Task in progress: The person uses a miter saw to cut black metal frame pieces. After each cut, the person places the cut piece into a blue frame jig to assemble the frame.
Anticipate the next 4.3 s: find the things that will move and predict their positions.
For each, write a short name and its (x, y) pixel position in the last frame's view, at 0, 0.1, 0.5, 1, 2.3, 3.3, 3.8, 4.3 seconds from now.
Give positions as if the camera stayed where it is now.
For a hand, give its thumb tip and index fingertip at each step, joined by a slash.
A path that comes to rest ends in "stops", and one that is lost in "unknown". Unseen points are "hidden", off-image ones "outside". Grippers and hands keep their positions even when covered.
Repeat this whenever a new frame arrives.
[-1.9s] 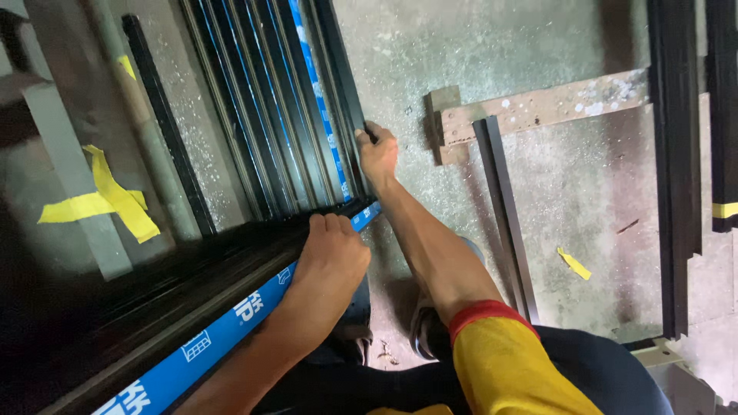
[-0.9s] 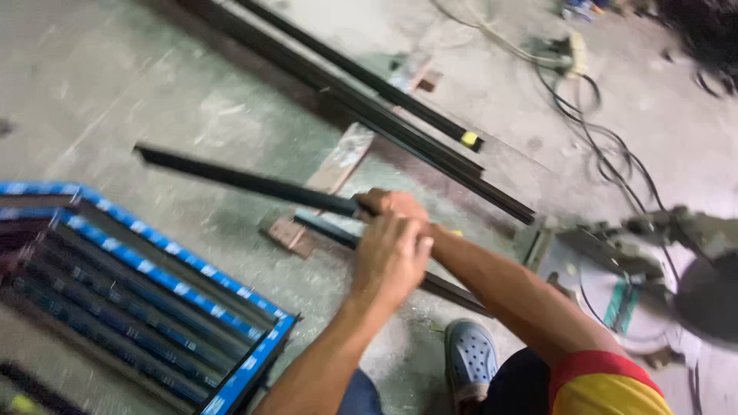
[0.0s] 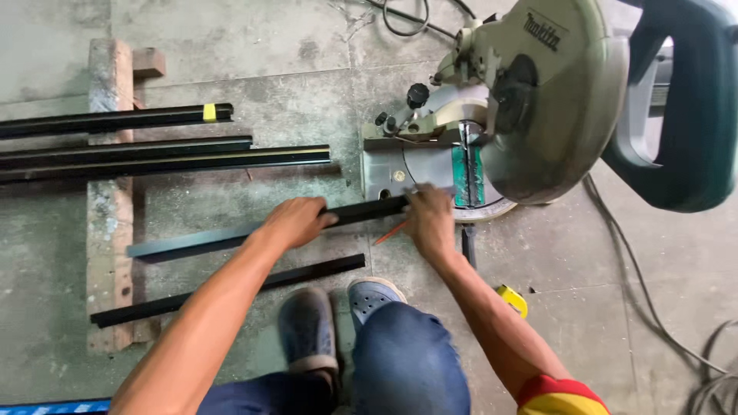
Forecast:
black metal strip with mitered end: (283, 227) (301, 210) (329, 180) (333, 170) (319, 168) stops
Makita miter saw: (553, 110) (553, 110) (553, 110) (551, 126) (528, 153) (519, 154) (515, 151) (514, 147)
left hand: (335, 224)/(321, 223) (337, 208)/(328, 209) (351, 181)/(341, 180) (359, 172)/(352, 168) (371, 169)/(355, 172) stops
right hand: (407, 208)/(404, 193) (418, 212)/(420, 191) (671, 176)/(704, 142) (654, 57)/(696, 42) (653, 178)/(603, 178) (633, 196)/(592, 192) (629, 200)/(590, 191) (629, 201)/(588, 193)

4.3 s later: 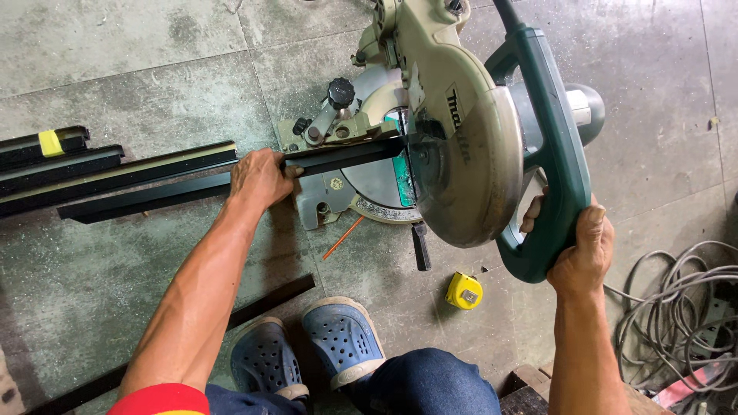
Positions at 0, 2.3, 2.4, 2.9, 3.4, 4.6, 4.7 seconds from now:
black metal strip with mitered end: (233, 181) outside outside outside outside outside outside
Makita miter saw: (466, 151) (213, 386) (213, 386) hidden hidden hidden hidden
left hand: (301, 176)/(287, 176) outside/(138, 403) outside outside outside outside outside

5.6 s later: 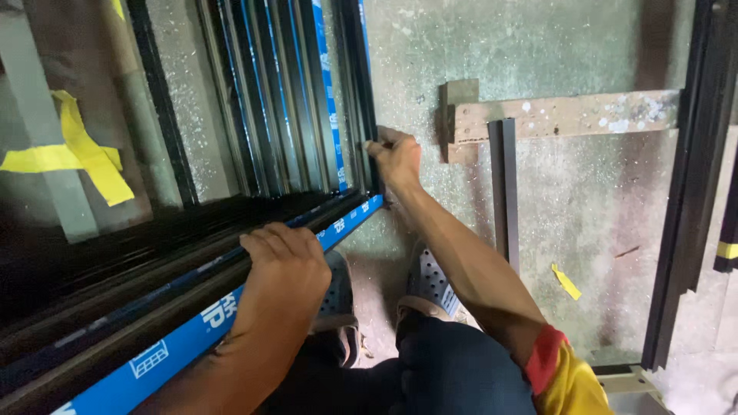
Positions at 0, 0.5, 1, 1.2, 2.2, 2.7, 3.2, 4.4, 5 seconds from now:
black metal strip with mitered end: (362, 81) (356, 65) (351, 13) (352, 1) (359, 85) (360, 81) (361, 80) outside outside
black metal frame with blue film: (372, 92) (382, 66) outside stops
left hand: (300, 253)/(285, 242) (347, 260)/(339, 229) (389, 89)/(370, 65) (368, 83)/(341, 58) (366, 52)/(346, 36) (366, 54)/(342, 28) (368, 54)/(344, 38) (355, 68)/(344, 47) (362, 72)/(343, 44)
right hand: (365, 150)/(372, 138) (352, 156)/(368, 133) (365, 165)/(372, 163) (362, 169)/(370, 161) (362, 166)/(369, 154) (361, 179)/(374, 163) (362, 181)/(375, 163) (344, 9)/outside outside

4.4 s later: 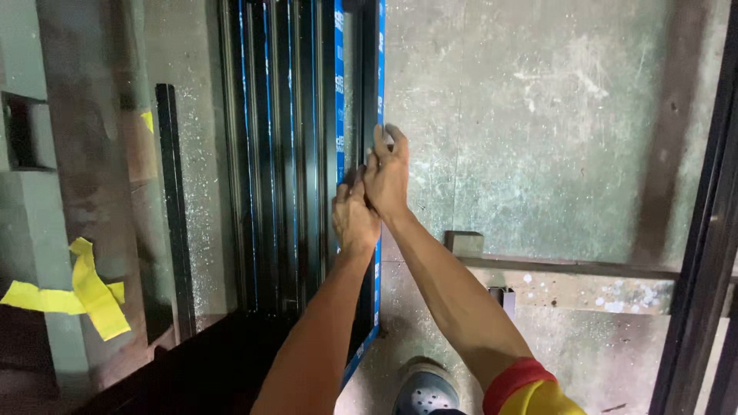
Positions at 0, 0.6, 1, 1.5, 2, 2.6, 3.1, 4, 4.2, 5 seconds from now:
black metal strip with mitered end: (369, 138) (370, 150) (369, 166) (369, 162) (364, 157) (357, 151) (361, 202) (367, 154) stops
black metal frame with blue film: (381, 121) (381, 121) (381, 121) (381, 121) (381, 121) (381, 121) (381, 121) (381, 121) (381, 121) (379, 258)
left hand: (371, 200)/(364, 178) (378, 206)/(364, 178) (377, 213)/(368, 190) (375, 213)/(362, 185) (368, 197)/(360, 170) (364, 199)/(366, 194) (373, 204)/(364, 174) (373, 299)/(364, 261) (377, 317)/(373, 303) outside
right hand: (369, 155)/(374, 128) (301, 62)/(323, 94) (253, 59)/(269, 101) (321, 44)/(338, 77) (381, 275)/(383, 295) (315, 298)/(314, 288) (398, 361)/(398, 363) (369, 393)/(382, 393) (375, 397)/(383, 396) outside/(331, 388)

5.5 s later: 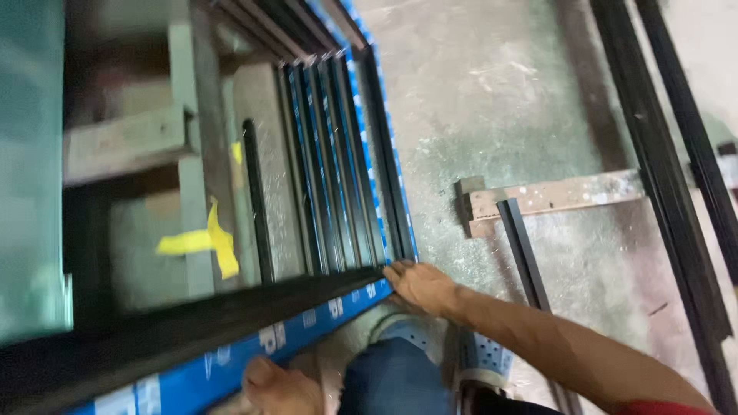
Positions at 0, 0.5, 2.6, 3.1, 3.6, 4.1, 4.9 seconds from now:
black metal strip: (537, 297) (537, 297) (537, 297) (537, 297) (537, 297) (530, 307) (654, 398)
black metal frame with blue film: (398, 161) (397, 161) (411, 154) (411, 154) (411, 154) (411, 154) hidden
black metal frame with blue film: (368, 161) (368, 161) (377, 155) (398, 153) (446, 149) (486, 189) hidden

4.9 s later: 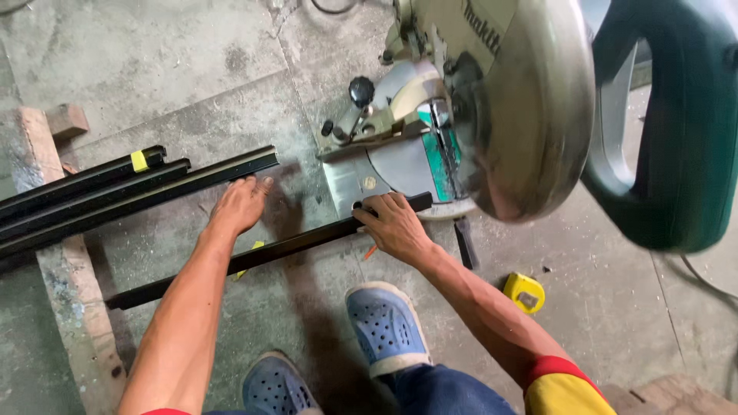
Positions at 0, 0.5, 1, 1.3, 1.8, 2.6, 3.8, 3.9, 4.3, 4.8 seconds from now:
black metal strip: (272, 250) (308, 200) (290, 187) (289, 190) (287, 191) stops
Makita miter saw: (525, 110) (525, 110) (525, 110) (528, 113) (513, 139) (516, 136) (508, 136) (510, 132) (509, 132) (504, 138)
left hand: (274, 182)/(260, 198) (323, 197)/(315, 191) (332, 183)/(314, 178) (331, 184)/(315, 177) (322, 185)/(318, 179) (339, 183)/(321, 179) stops
right hand: (360, 231)/(356, 217) (376, 195)/(375, 173) (676, 100)/outside (631, 122)/(688, 63) (586, 200)/(599, 177) (588, 195)/(602, 172) (651, 198)/(597, 170) (679, 182)/(598, 165) (659, 186)/(599, 175) (643, 199)/(594, 182)

